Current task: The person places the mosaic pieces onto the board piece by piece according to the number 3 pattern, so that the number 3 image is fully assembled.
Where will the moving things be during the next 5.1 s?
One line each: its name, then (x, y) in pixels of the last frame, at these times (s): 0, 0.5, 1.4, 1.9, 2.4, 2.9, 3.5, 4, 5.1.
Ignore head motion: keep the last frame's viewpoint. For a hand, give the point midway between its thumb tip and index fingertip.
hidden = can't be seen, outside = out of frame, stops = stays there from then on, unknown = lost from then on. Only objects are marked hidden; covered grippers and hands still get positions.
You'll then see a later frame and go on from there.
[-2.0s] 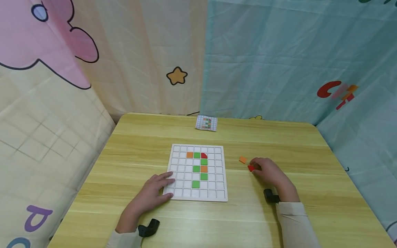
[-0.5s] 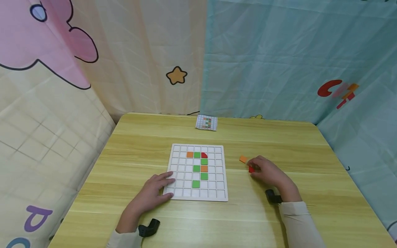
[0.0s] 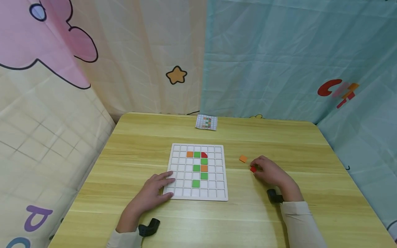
red quarter-circle mosaic piece: (253, 169) (254, 168) (251, 167) (242, 166) (229, 169) (216, 175) (207, 181) (204, 183) (204, 183)
right hand: (253, 171) (253, 171) (248, 171) (238, 171) (224, 173) (211, 178) (202, 185) (199, 187) (205, 181)

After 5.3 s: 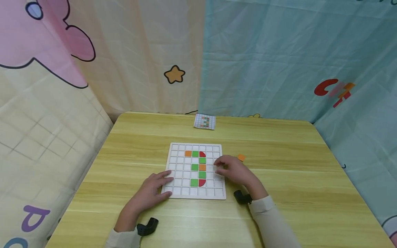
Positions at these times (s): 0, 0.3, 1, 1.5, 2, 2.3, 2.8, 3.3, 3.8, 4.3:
orange square mosaic piece: (241, 158) (241, 158) (241, 157) (240, 158) (240, 159) (240, 159) (238, 159) (225, 161) (209, 164) (193, 173)
right hand: (213, 170) (229, 161) (240, 157) (240, 159) (239, 160) (239, 160) (236, 160) (224, 162) (207, 166) (191, 174)

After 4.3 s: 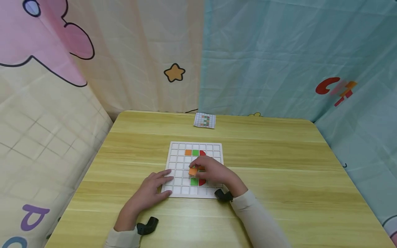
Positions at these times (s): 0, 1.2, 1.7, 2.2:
orange square mosaic piece: (193, 172) (185, 181) stops
right hand: (191, 173) (184, 183) stops

